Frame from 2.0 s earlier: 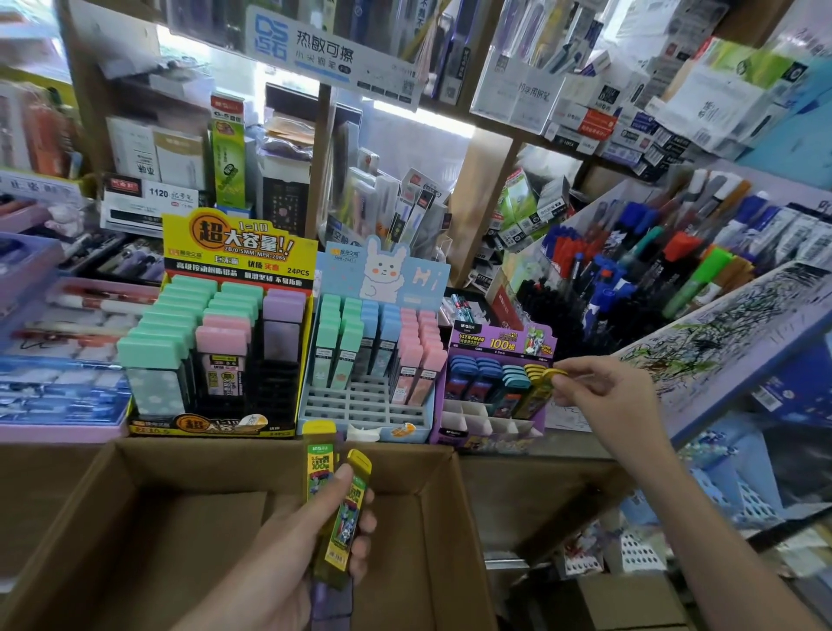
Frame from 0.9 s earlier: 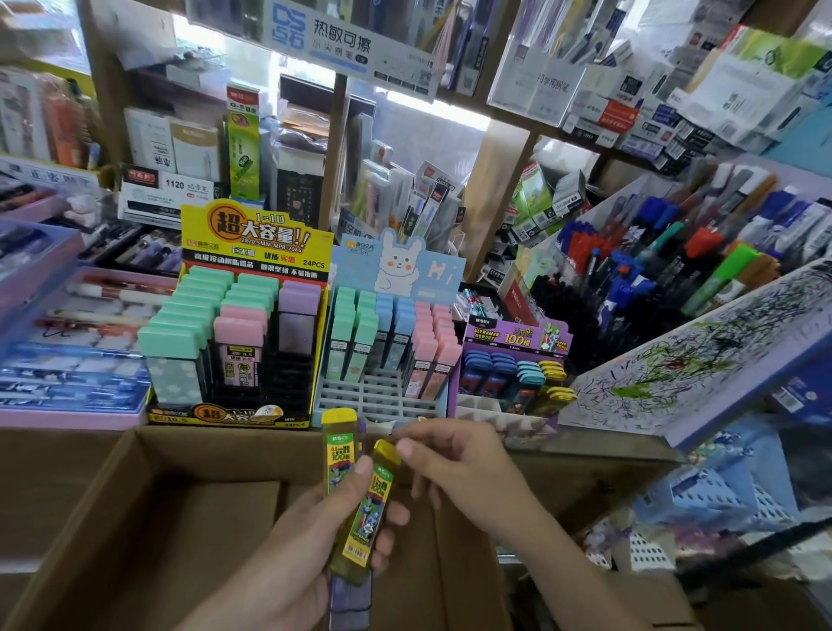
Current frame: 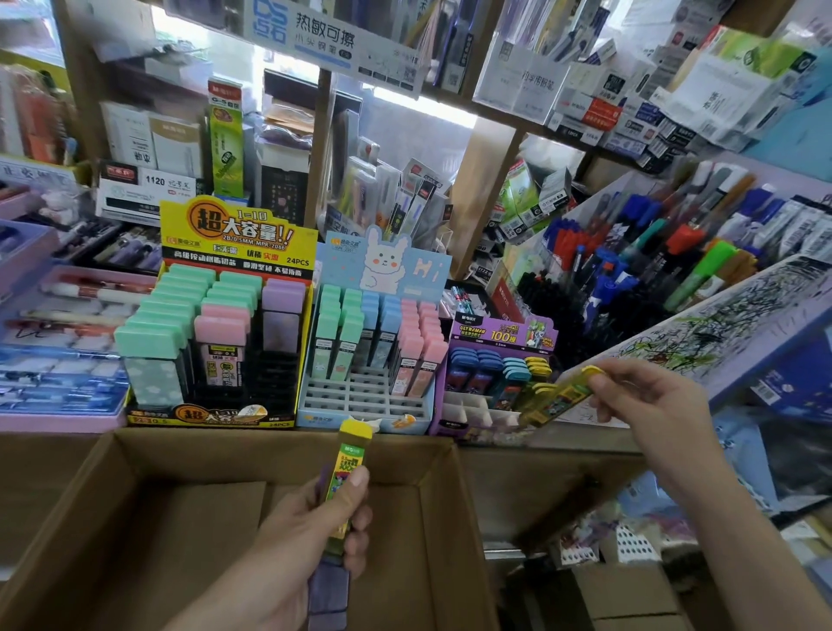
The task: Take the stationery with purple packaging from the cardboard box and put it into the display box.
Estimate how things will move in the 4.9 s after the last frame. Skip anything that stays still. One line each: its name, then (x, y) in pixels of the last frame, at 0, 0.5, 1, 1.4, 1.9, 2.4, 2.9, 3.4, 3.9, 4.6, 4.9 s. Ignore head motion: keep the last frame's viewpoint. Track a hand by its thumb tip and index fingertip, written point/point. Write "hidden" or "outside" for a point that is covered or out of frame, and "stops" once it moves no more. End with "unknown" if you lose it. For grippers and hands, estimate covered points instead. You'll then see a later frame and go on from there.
yellow pencil lead case: (560, 397) (547, 384) (534, 393) (536, 392) (539, 389) (539, 389) (539, 389) hidden hidden hidden hidden
yellow pencil lead case: (345, 484) (343, 486) (349, 483) (367, 475) (372, 479) (456, 421) (562, 389) (542, 401) (538, 404) stops
purple pencil lead case: hidden hidden (335, 475) (346, 470) (348, 477) (337, 494) (341, 495) (343, 496) (342, 494) (353, 496) (351, 494)
purple pencil lead case: hidden hidden hidden (337, 543) (336, 550) (326, 562) (330, 565) (330, 568) (329, 567) (325, 547) (322, 546)
left hand: (373, 478)/(368, 497) (359, 472)/(366, 501) (359, 485)/(368, 495) (369, 482)/(379, 477) (371, 481)/(387, 479) (360, 478)/(370, 485) (363, 474)/(372, 493) (366, 475)/(375, 495) (368, 474)/(377, 493) stops
right hand: (591, 384)/(586, 369) (571, 368)/(568, 356) (550, 389)/(549, 381) (518, 390)/(516, 381) (399, 431)/(398, 419) (493, 406)/(492, 396) (595, 379)/(596, 368) (570, 391)/(567, 382) (557, 394)/(557, 389) (411, 428)/(401, 429) (378, 450)/(374, 445)

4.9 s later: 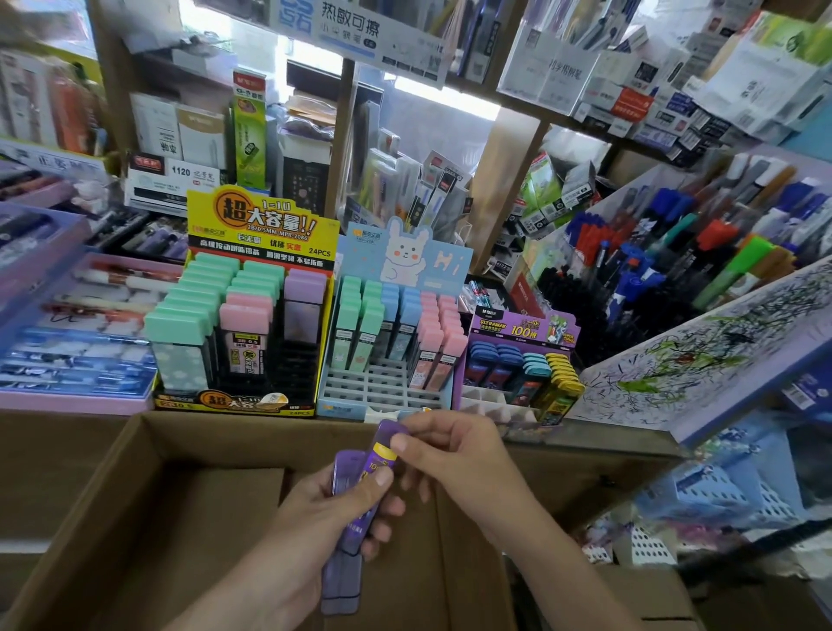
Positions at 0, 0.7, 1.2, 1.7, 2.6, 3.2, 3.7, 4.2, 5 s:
purple pencil lead case: (372, 484) (436, 445) (470, 435) (529, 367) (505, 375) (503, 373) (503, 373) (503, 373) hidden
purple pencil lead case: (342, 533) (357, 515) (355, 505) (354, 504) (357, 503) (357, 504) (375, 486) (422, 445) (513, 372)
left hand: (392, 477)/(399, 479) (368, 470)/(387, 475) (368, 463)/(391, 464) (369, 460)/(393, 463) (374, 459)/(395, 463) (379, 465)/(394, 471) (396, 489)/(390, 480) (363, 459)/(380, 467) (360, 469)/(374, 462)
right hand: (397, 441)/(393, 437) (471, 417)/(464, 410) (508, 408)/(500, 396) (554, 354)/(553, 340) (513, 366)/(517, 353) (396, 441)/(388, 446) (425, 429)/(403, 426) (462, 412)/(456, 404) (539, 356)/(530, 343)

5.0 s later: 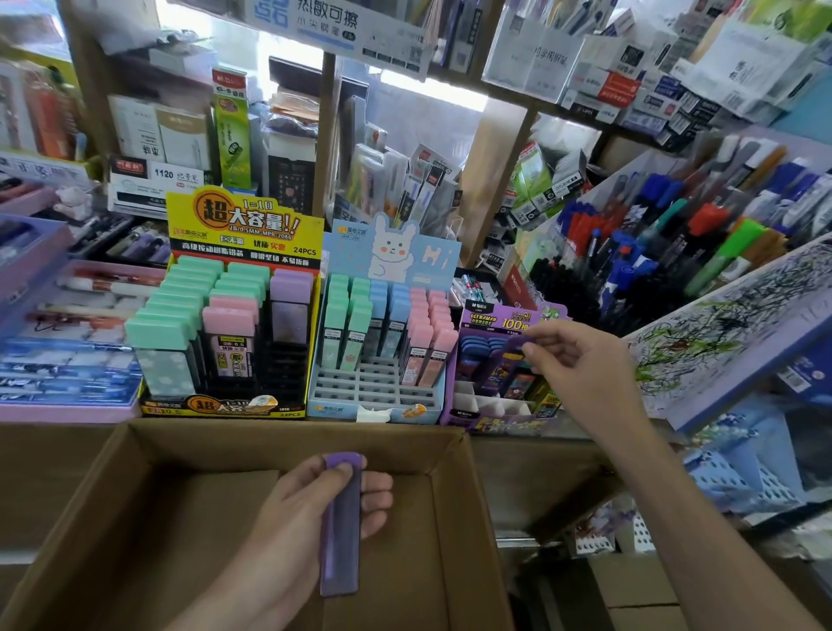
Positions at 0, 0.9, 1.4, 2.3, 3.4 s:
purple pencil lead case: (341, 524) (354, 522) (367, 489) (510, 368) (506, 376)
left hand: (352, 469)/(367, 462) (355, 473)/(381, 460) (366, 458)/(370, 446) (504, 348)/(509, 339) (507, 373)/(513, 357)
right hand: (530, 348)/(521, 335) (509, 370)/(506, 364) (523, 410)/(519, 399) (558, 433)/(557, 430) (556, 435)/(557, 430)

